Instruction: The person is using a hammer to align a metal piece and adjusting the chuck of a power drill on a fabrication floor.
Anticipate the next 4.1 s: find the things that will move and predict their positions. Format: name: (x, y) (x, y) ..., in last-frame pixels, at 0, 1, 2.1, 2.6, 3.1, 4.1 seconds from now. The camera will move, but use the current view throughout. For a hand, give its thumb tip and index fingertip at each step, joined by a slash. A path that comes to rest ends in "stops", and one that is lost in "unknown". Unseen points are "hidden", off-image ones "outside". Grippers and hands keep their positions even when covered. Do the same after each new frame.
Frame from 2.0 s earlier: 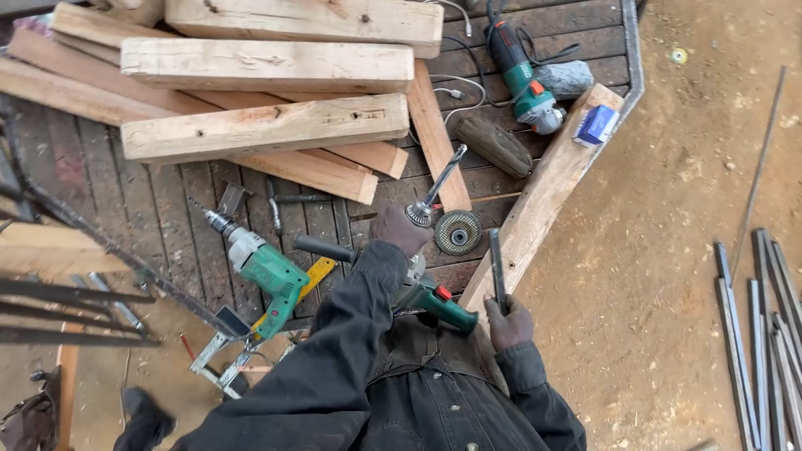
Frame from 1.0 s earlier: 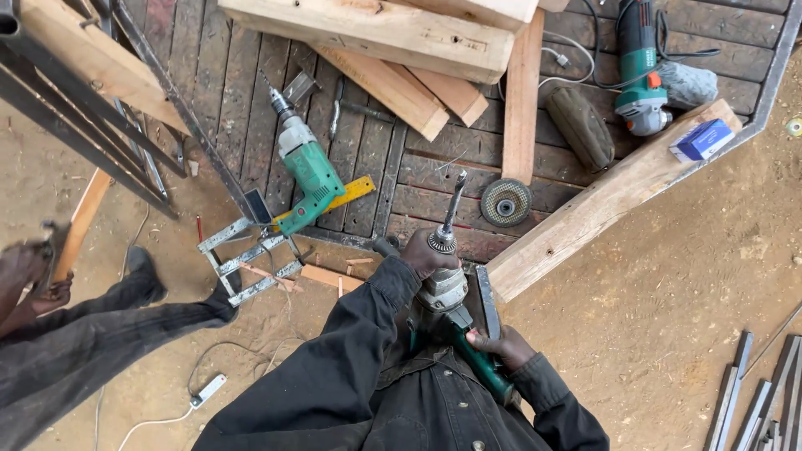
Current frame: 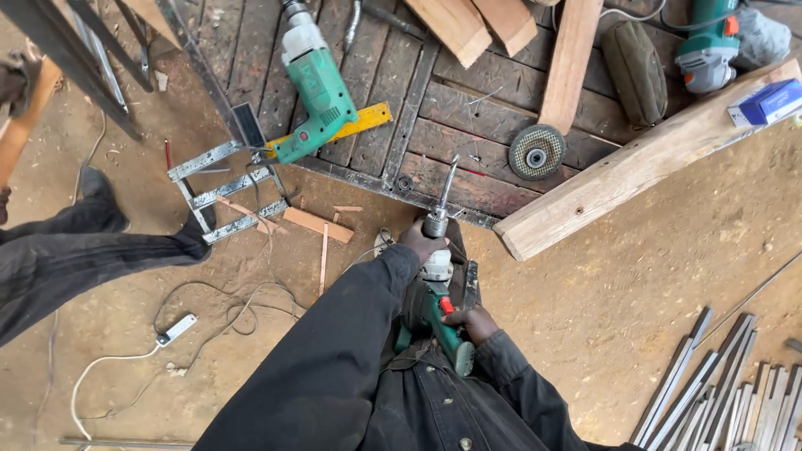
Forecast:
large green and silver drill with red trigger: (437, 283) (439, 256) (428, 253) (417, 264) (417, 281) (418, 278)
short square metal tube: (470, 288) (420, 177) (393, 179) (393, 178) (452, 180) (481, 197)
steel claw hammer: hidden hidden hidden (559, 159) (532, 264) (548, 272)
left hand: (448, 243)/(435, 229) (433, 176)/(440, 180) (401, 177)/(409, 186) (405, 173)/(396, 158) (459, 191)/(468, 174) (472, 211)/(474, 217)
right hand: (438, 322)/(445, 314) (562, 122)/(557, 124) outside/(529, 12) (540, 122)/(540, 151) (505, 215)/(506, 248) (530, 220)/(529, 242)

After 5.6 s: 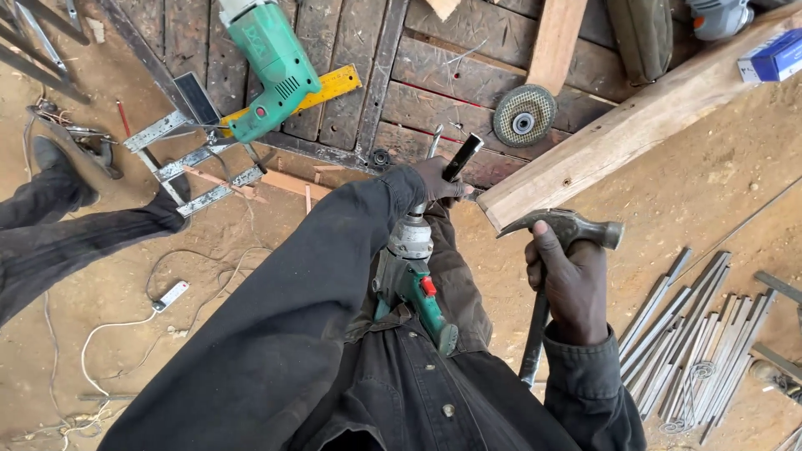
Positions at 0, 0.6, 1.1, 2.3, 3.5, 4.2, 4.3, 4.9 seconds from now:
short square metal tube: (461, 159) (467, 177) (465, 189) (451, 188) (465, 153) (465, 164) (465, 165) (449, 180)
steel claw hammer: (551, 263) (548, 233) (551, 206) (586, 211) (547, 208) (547, 203) (547, 203) (592, 208)
left hand: (469, 189)/(459, 198) (467, 201)/(461, 208) (468, 207)/(458, 214) (463, 203)/(436, 198) (474, 186)/(466, 189) (469, 195)/(461, 196) (467, 196)/(460, 197) (448, 202)/(444, 207)
right hand: (539, 221)/(528, 231) (526, 227)/(529, 231) (548, 208)/(529, 219) (562, 220)/(550, 245) (526, 214)/(524, 246) (531, 210)/(528, 245) (528, 211)/(527, 244) (514, 202)/(519, 219)

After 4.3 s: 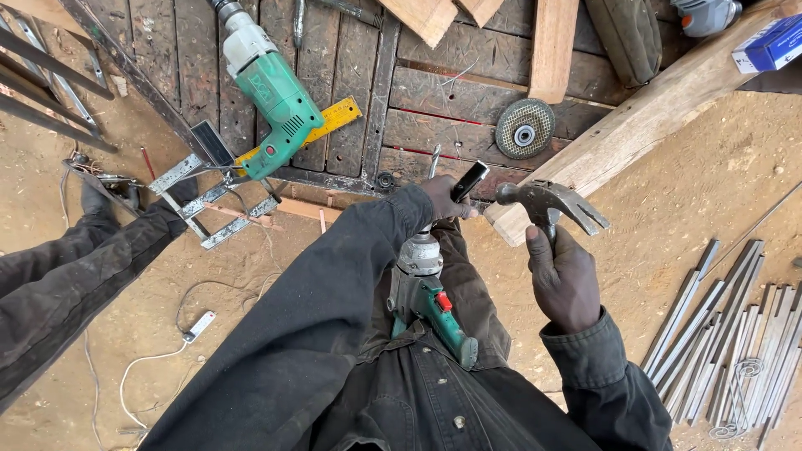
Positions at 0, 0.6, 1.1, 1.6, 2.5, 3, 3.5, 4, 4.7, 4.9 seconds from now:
short square metal tube: (469, 183) (454, 198) (443, 200) (448, 172) (452, 167) (459, 184) (460, 178) (449, 180) (385, 91) (382, 78)
steel claw hammer: (549, 218) (592, 221) (509, 199) (519, 213) (527, 190) (532, 198) (535, 195) (499, 194) (503, 137) (486, 103)
large steel drill bit: (434, 163) (431, 167) (427, 166) (430, 161) (436, 146) (431, 162) (430, 162) (430, 160) (430, 173) (430, 173)
left hand: (474, 213)/(466, 214) (456, 219)/(452, 225) (455, 222)/(454, 223) (462, 203)/(456, 207) (457, 218)/(452, 222) (464, 214)/(458, 216) (461, 213)/(456, 215) (456, 209)/(451, 212) (412, 122)/(398, 119) (408, 119)/(381, 116)
right hand: (530, 228)/(533, 259) (515, 221)/(523, 237) (491, 213)/(506, 228) (505, 222)/(515, 249) (512, 211)/(529, 237) (518, 211)/(525, 239) (517, 208)/(524, 238) (488, 210)/(510, 230) (498, 162)/(508, 155) (494, 136)/(495, 108)

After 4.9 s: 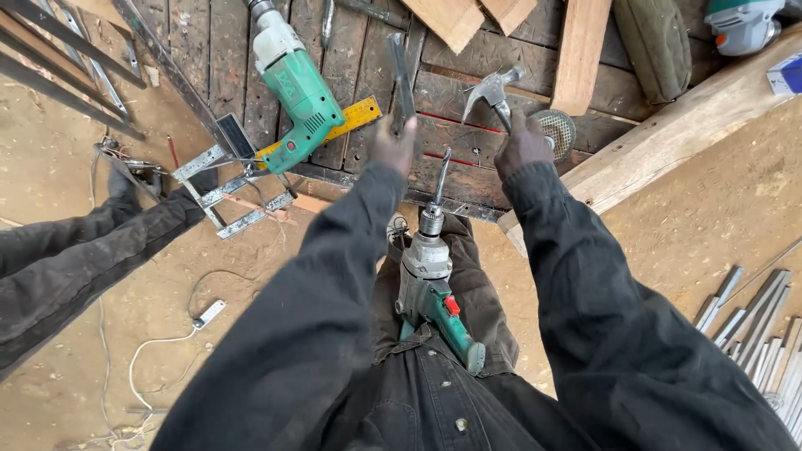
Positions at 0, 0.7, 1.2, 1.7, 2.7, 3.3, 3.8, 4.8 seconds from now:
large green and silver drill with red trigger: (427, 283) (436, 287) (446, 289) (453, 237) (476, 190) (475, 184) (477, 185) (465, 188)
steel claw hammer: (503, 110) (515, 143) stops
large steel drill bit: (442, 175) (444, 172) (456, 168) (463, 124) (538, 58) (569, 45) outside (634, 18)
left hand: (423, 122)/(397, 117) (447, 219)/(438, 210) (457, 225)/(440, 206) (478, 186)/(442, 174) (506, 132)/(489, 111) (511, 131)/(488, 107) (512, 128)/(490, 109) (502, 123)/(488, 110)
right hand: (509, 143)/(512, 115) (434, 174)/(440, 170) (452, 169)/(459, 165) (456, 119)/(459, 108) (520, 64)/(537, 66) (568, 43)/(572, 58) outside (644, 17)/(624, 6)

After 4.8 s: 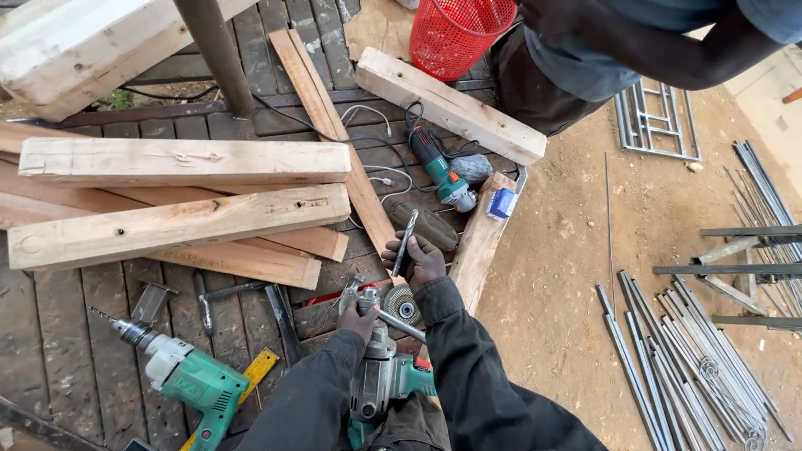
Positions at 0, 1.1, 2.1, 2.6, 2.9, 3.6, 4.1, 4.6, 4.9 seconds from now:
large steel drill bit: (405, 243) (415, 298) (407, 311) (392, 304) (390, 307) (392, 318) (402, 341) (441, 341) (664, 179)
left hand: (378, 307)/(364, 302) (383, 304)/(368, 301) (388, 301)/(375, 300) (382, 307)/(369, 305) (378, 310)/(366, 306) (383, 304)/(365, 305) (378, 298)/(358, 298) (364, 299)/(342, 297) (363, 295)/(347, 292)
right hand: (411, 236)/(398, 234) (413, 292)/(411, 294) (391, 308)/(395, 315) (381, 310)/(370, 309) (380, 316)/(370, 313) (382, 327)/(373, 321) (390, 347)/(382, 341) (433, 345)/(424, 338) (609, 174)/(642, 158)

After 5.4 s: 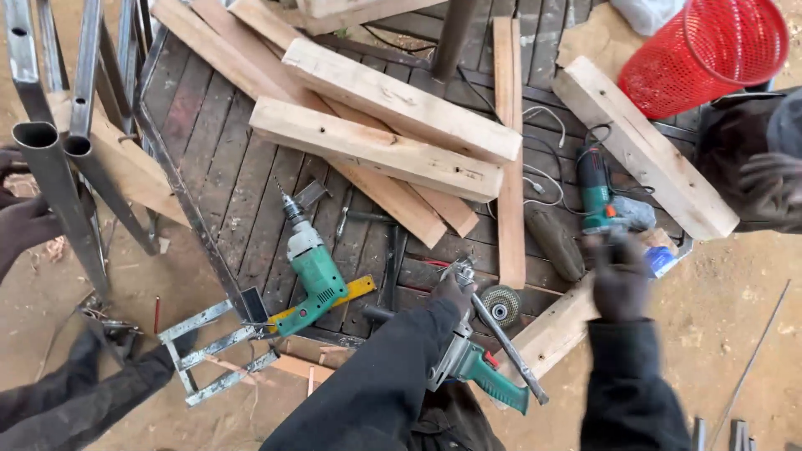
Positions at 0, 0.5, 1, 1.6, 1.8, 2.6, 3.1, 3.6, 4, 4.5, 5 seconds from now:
large green and silver drill with red trigger: (459, 353) (431, 336) (459, 367) (463, 347) (474, 350) (474, 350) (474, 350) (474, 350) (474, 350) (468, 341) (470, 352)
large steel drill bit: (560, 258) (400, 245) (431, 258) (566, 247) (531, 259) (581, 292) (576, 291) (545, 281) hidden hidden hidden
small steel drill bit: hidden hidden hidden hidden hidden (609, 306) (590, 311) (554, 292) (539, 283) (567, 272) (526, 291)
left hand: (475, 285)/(454, 276) (255, 374)/(261, 368) (378, 355)/(368, 363) (470, 279)/(457, 261) (526, 246)/(508, 237) (543, 257)/(561, 245) (553, 260)/(564, 243) (543, 259)/(556, 245) (536, 259)/(551, 247) (486, 270)/(465, 251) (483, 305)/(467, 287)
right hand: (592, 240)/(593, 245) (394, 248)/(387, 256) (430, 238)/(422, 245) (559, 249)/(557, 251) (529, 268)/(533, 264) (598, 296)/(601, 295) (582, 294)/(584, 293) (553, 281)/(550, 285) (533, 272)/(528, 277) (565, 263)/(555, 271) (522, 284)/(517, 290)

